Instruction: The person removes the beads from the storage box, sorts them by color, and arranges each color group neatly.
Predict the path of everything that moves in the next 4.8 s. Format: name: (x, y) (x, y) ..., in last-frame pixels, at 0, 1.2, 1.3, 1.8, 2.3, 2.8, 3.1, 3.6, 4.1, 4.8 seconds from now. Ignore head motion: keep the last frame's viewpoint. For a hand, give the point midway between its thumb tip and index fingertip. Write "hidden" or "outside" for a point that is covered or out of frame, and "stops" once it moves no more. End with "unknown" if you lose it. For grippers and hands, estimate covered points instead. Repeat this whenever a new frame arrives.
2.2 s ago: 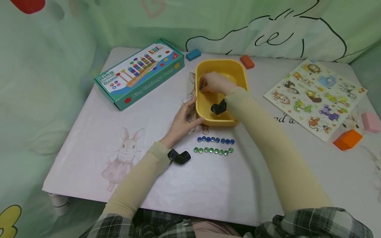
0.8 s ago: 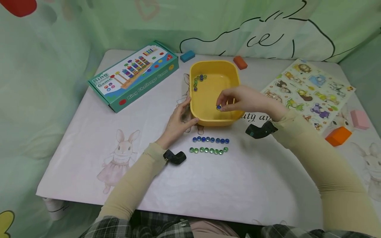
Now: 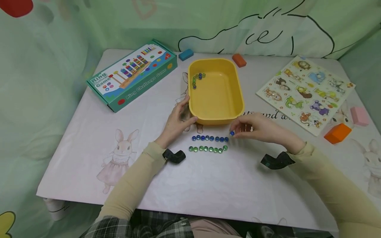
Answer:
blue glass bead: (194, 87) (194, 87) (194, 87) (194, 87) (194, 87) (194, 89) (194, 90) (208, 98) (219, 105) (238, 130)
right hand: (241, 134) (241, 140) (241, 138) (224, 111) (208, 90) (203, 88) (203, 92) (218, 98) (228, 107) (247, 131)

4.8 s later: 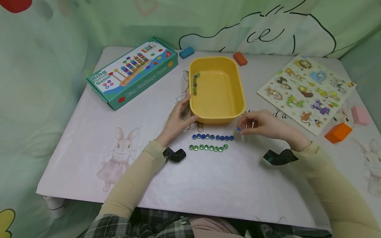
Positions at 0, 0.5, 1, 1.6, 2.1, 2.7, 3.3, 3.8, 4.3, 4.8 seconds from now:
blue glass bead: (239, 129) (236, 136) stops
green glass bead: (195, 93) (195, 93) (195, 93) (195, 93) (195, 93) (194, 96) (202, 99) (224, 104) (231, 136) (231, 146)
right hand: (248, 131) (245, 139) (244, 139) (235, 122) (212, 92) (203, 96) (212, 99) (232, 105) (240, 138) (239, 147)

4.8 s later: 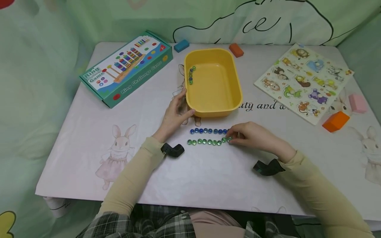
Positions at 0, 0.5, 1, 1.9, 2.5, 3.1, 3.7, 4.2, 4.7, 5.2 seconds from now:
green glass bead: (191, 83) (191, 83) (191, 83) (191, 83) (191, 83) (191, 84) (200, 88) (220, 92) (236, 115) (237, 138)
right hand: (237, 141) (235, 142) (235, 144) (226, 108) (202, 82) (200, 85) (210, 86) (230, 93) (246, 115) (246, 138)

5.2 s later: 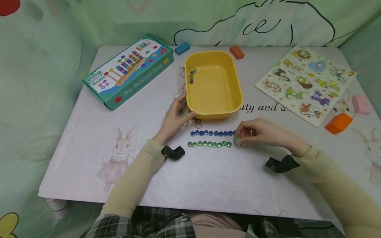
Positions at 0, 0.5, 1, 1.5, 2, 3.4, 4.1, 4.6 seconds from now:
blue glass bead: (191, 81) (191, 81) (191, 81) (191, 81) (191, 81) (193, 85) (206, 89) (225, 109)
right hand: (246, 140) (243, 145) (243, 140) (229, 98) (207, 82) (202, 86) (216, 90) (235, 111)

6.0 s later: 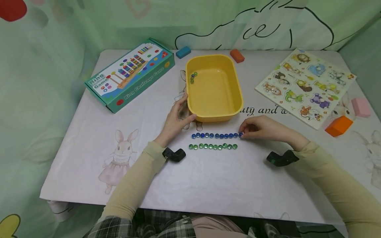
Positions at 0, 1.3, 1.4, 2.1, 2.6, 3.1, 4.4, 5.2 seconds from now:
green glass bead: (192, 82) (192, 82) (192, 82) (192, 82) (194, 89) (206, 92) (241, 132) (241, 147)
right hand: (250, 135) (214, 91) (212, 89) (203, 82) (203, 89) (216, 93) (250, 133) (251, 148)

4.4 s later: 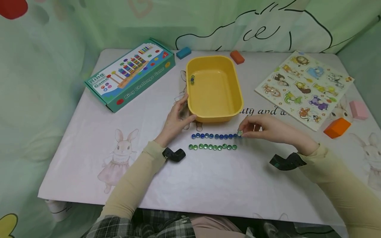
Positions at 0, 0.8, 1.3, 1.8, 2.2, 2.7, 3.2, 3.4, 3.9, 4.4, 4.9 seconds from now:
green glass bead: (240, 133) (240, 147) stops
green glass bead: (192, 83) (192, 83) (192, 83) (192, 83) (192, 83) (192, 83) (192, 84) (194, 87) (205, 95) (218, 101) (234, 122)
right hand: (249, 134) (249, 149) (248, 146) (234, 117) (213, 95) (205, 83) (201, 85) (204, 88) (214, 95) (227, 102) (244, 122)

